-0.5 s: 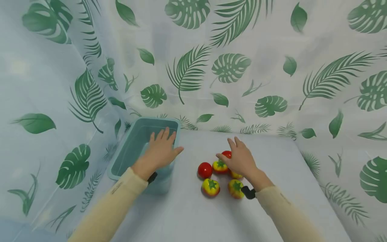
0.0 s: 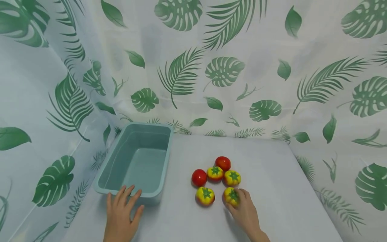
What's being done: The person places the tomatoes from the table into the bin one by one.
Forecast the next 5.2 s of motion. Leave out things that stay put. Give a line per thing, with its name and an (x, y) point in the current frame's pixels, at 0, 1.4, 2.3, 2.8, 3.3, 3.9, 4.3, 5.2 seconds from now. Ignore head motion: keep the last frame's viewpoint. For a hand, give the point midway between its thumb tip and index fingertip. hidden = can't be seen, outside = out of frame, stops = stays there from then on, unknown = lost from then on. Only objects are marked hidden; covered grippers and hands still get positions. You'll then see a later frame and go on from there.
red and yellow tomato: (232, 196) (164, 146) (146, 156) (121, 182) stops
red and yellow tomato: (205, 196) (205, 196) (205, 196) (205, 196) (205, 196) (201, 195) (201, 196) (184, 162)
right hand: (237, 195) (171, 144) (154, 154) (177, 154) (209, 180) (207, 195) (208, 194) (193, 162)

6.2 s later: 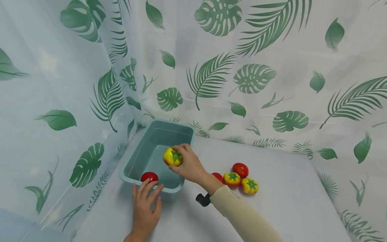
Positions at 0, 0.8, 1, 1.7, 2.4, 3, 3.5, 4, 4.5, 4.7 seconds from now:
red and yellow tomato: (217, 178) (217, 178) (217, 178) (213, 178) (196, 157) (172, 160) (170, 166) (163, 182) stops
right hand: (178, 157) (208, 157) (222, 165) (217, 180) (201, 157) (178, 159) (175, 166) (186, 165) (246, 170) (255, 180)

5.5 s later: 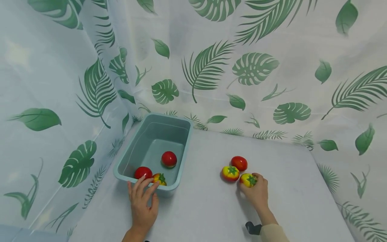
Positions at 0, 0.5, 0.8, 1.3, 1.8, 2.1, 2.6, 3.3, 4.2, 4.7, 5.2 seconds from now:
red and yellow tomato: (248, 180) (239, 166) (204, 154) (175, 150) (171, 151) (171, 156) (170, 173) stops
red and yellow tomato: (230, 173) (230, 173) (230, 173) (230, 173) (230, 173) (230, 173) (230, 173) (230, 174) (227, 170) (199, 144) (171, 143)
right hand: (254, 179) (243, 164) (209, 152) (180, 150) (176, 152) (175, 153) (185, 153) (239, 164) (232, 168) (205, 142) (178, 141)

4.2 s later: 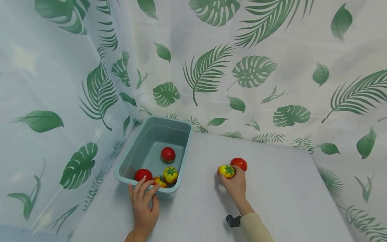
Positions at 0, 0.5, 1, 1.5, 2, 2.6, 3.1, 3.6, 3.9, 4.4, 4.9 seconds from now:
red and yellow tomato: (227, 172) (199, 146) (171, 145) (161, 149) (156, 145) stops
red tomato: (239, 165) (239, 165) (239, 165) (239, 165) (239, 165) (239, 165) (239, 166) (240, 166) (240, 166) (224, 151) (184, 147)
right hand: (232, 170) (205, 144) (178, 143) (170, 146) (182, 144) (236, 150) (245, 158) (246, 164) (247, 164) (230, 148) (193, 144)

